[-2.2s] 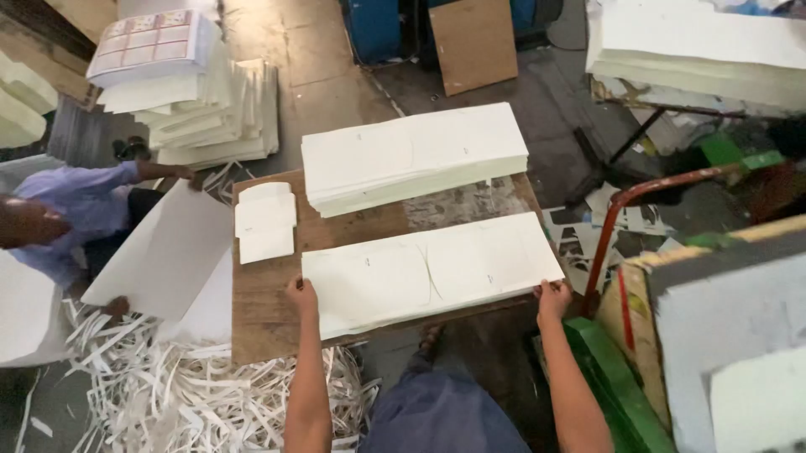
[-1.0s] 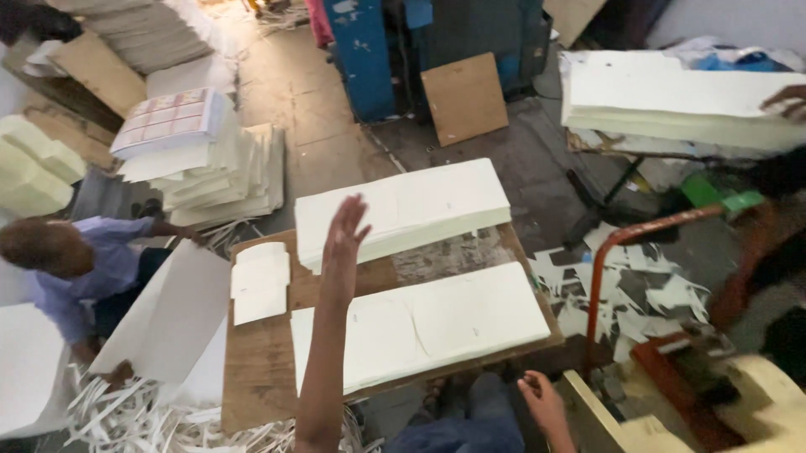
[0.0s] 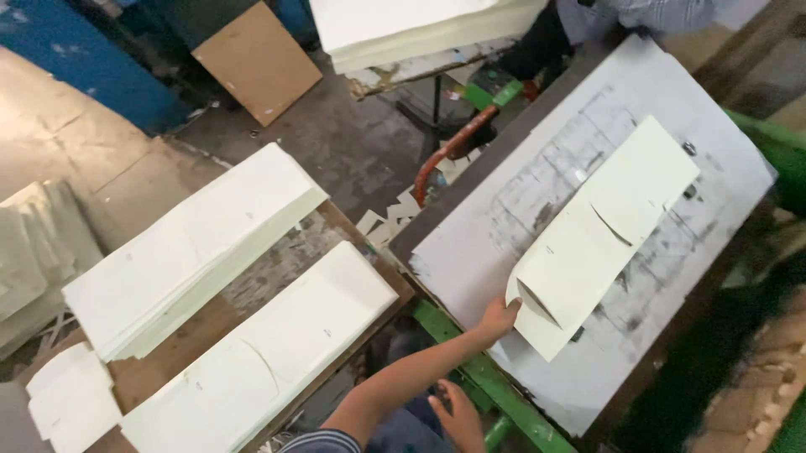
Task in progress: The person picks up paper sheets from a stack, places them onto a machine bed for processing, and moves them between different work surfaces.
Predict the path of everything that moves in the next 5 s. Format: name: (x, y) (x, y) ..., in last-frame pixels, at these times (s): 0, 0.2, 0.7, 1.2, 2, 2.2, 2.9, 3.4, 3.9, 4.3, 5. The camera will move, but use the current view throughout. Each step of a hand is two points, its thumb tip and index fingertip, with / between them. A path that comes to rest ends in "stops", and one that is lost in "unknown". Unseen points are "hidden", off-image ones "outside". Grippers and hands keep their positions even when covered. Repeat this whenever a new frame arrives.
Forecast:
cream die-cut paper sheet: (607, 229) (559, 235) (362, 299) (322, 313) (288, 324) (277, 329) stops
cream die-cut paper sheet: hidden hidden hidden (607, 236) (607, 236) (607, 236) (607, 236) (607, 236) (607, 236) (620, 222) (354, 293)
left hand: (518, 300)/(519, 309) (456, 286)/(461, 287) (186, 355)/(191, 345) (175, 374)/(180, 367) (160, 383)/(141, 388) (156, 396)/(137, 403) (148, 378)/(99, 402) (323, 331)/(305, 310) (497, 417)/(517, 364) (537, 295)/(532, 292) (191, 329)/(204, 326)
right hand: (431, 394)/(441, 381) (503, 372)/(491, 368) (442, 285)/(442, 278) (404, 269)/(412, 259) (389, 263)/(397, 255) (384, 264)/(391, 252) (392, 268)/(408, 239) (391, 261)/(388, 233) (374, 332)/(382, 292) (436, 389)/(446, 368) (451, 290)/(448, 286)

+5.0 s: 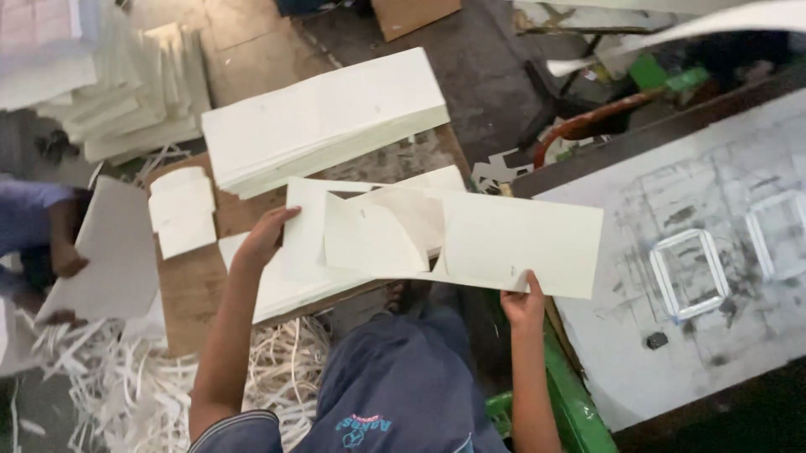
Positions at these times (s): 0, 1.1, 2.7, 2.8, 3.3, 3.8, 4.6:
cream die-cut paper sheet: (441, 237) (351, 234) (388, 214) stops
cream die-cut paper sheet: hidden (681, 253) hidden hidden (761, 237) (618, 228) (563, 247)
left hand: (297, 209)/(305, 212) (231, 258)/(234, 261) (481, 395)/(519, 397) (525, 400)/(571, 407) (626, 286)/(619, 284) (455, 216)/(466, 214) (480, 215)/(492, 227)
right hand: (531, 271)/(526, 266) (467, 220)/(485, 213) (452, 286)/(452, 278) (451, 286)/(450, 278) (482, 308)/(488, 295) (574, 313)/(542, 301) (554, 278)/(547, 271)

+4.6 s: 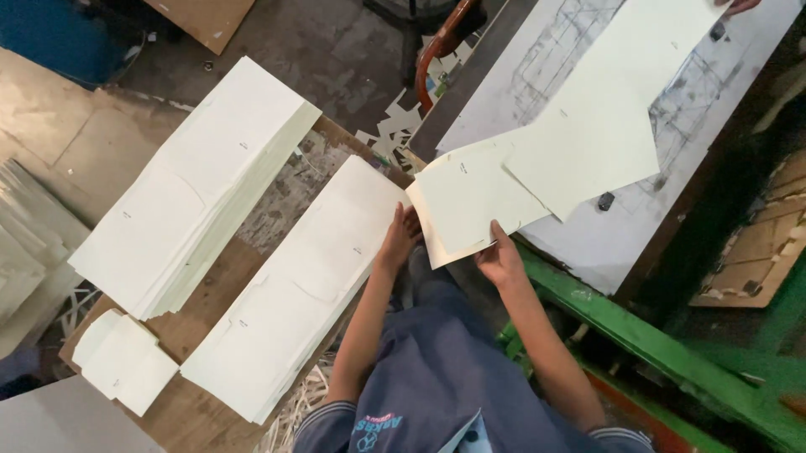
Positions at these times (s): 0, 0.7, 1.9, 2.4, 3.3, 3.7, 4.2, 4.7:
cream die-cut paper sheet: (485, 191) (477, 195) (313, 285) (297, 283) stops
cream die-cut paper sheet: (623, 82) (623, 82) (623, 82) (623, 82) hidden hidden (637, 99) (555, 119)
left hand: (399, 208)/(417, 207) (413, 222)/(408, 220) (231, 380)/(227, 380) (239, 374)/(199, 394) (325, 323)/(295, 287) (482, 360)/(520, 309) (567, 205)/(559, 202) (445, 196)/(451, 193)
right hand: (493, 224)/(485, 219) (480, 230)/(479, 225) (395, 216)/(397, 217) (399, 218)/(386, 174) (431, 275)/(438, 247) (439, 296)/(444, 277) (443, 280)/(445, 267) (510, 272)/(501, 262)

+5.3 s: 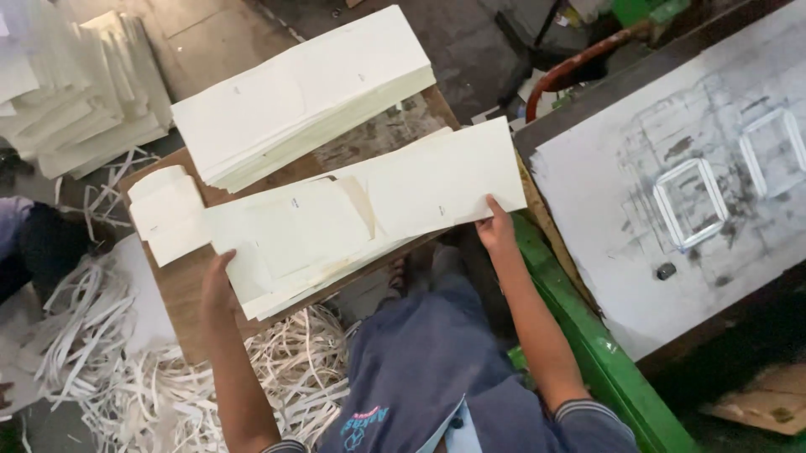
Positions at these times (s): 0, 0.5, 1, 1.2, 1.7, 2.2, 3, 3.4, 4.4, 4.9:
cream die-cut paper sheet: (368, 211) (340, 218) (339, 223) (340, 224) (338, 221) (336, 234) (463, 201) (463, 201) hidden hidden
cream die-cut paper sheet: hidden (651, 198) (651, 198) (651, 198) (651, 198) (651, 198) (651, 198) (699, 172) (349, 213) (347, 204)
left hand: (235, 253)/(242, 245) (228, 278)/(231, 271) (241, 261)/(235, 263) (239, 260)/(235, 264) (257, 303)/(250, 298) (263, 330)/(242, 320) (626, 328)/(643, 305) (589, 228)/(581, 231) (219, 257)/(227, 258) (219, 255)/(215, 247)
right hand: (489, 197)/(493, 192) (462, 181)/(461, 179) (456, 175)/(485, 156) (446, 187)/(469, 173) (464, 205)/(475, 180) (465, 206)/(467, 197) (492, 285)/(502, 271) (512, 292)/(525, 283) (458, 193)/(458, 193) (468, 191)/(469, 189)

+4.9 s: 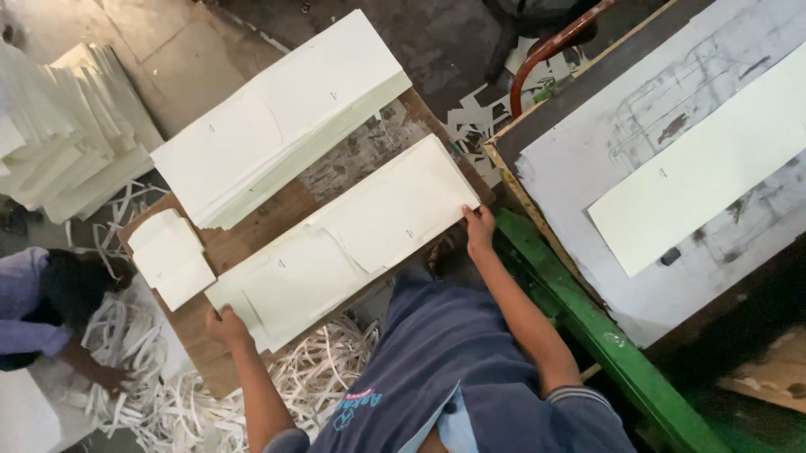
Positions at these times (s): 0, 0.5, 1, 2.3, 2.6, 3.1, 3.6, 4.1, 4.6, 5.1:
cream die-cut paper sheet: (343, 242) (349, 242) (353, 243) (349, 256) stops
cream die-cut paper sheet: (718, 154) (718, 154) (718, 154) (718, 154) (718, 154) hidden hidden hidden (750, 146) (580, 174)
left hand: (226, 309)/(222, 301) (232, 306)/(227, 301) (320, 211)/(308, 203) (270, 301)/(239, 315) (266, 330)/(258, 335) (281, 335)/(270, 335) (290, 354)/(267, 351) (481, 376)/(512, 322) (608, 218)/(601, 220) (445, 179)/(442, 185)
right hand: (464, 207)/(466, 204) (463, 207)/(469, 207) (480, 222)/(483, 224) (445, 211)/(462, 192) (446, 203)/(457, 188) (453, 203)/(463, 189) (474, 237)/(483, 228) (461, 295)/(466, 269) (523, 314)/(538, 293) (572, 264)/(552, 262)

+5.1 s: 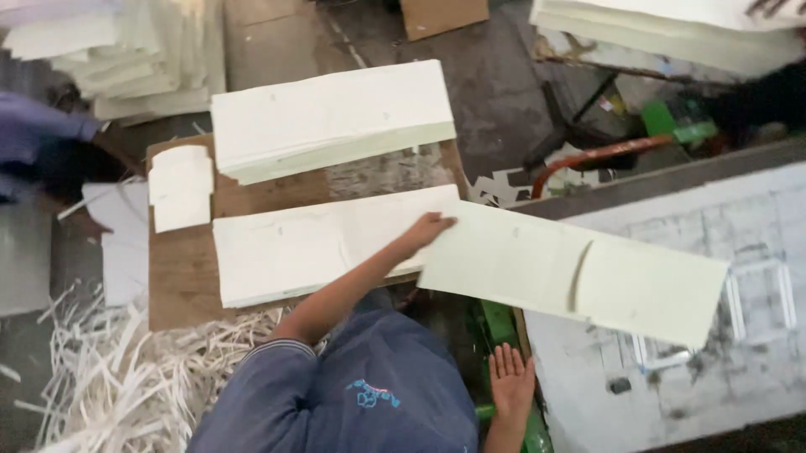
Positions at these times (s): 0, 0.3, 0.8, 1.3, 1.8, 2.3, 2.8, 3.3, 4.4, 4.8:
cream die-cut paper sheet: (573, 274) (375, 239) (322, 248) (321, 238) (335, 234) (336, 242) (346, 243) (348, 248) (332, 221) (332, 221)
left hand: (453, 224)/(448, 230) (249, 213)/(253, 217) (207, 248)/(208, 250) (209, 248)/(205, 245) (221, 255)/(215, 257) (221, 255)/(212, 257) (226, 315)/(248, 309) (219, 304)/(244, 300) (216, 271)/(200, 284) (346, 233)/(323, 209)
right hand: (532, 359)/(514, 350) (496, 285)/(493, 280) (448, 258)/(450, 257) (456, 244)/(458, 245) (465, 247)/(468, 246) (453, 254)/(472, 249) (335, 226)/(349, 205) (242, 251)/(257, 241) (333, 238)/(345, 220) (425, 298)/(433, 294)

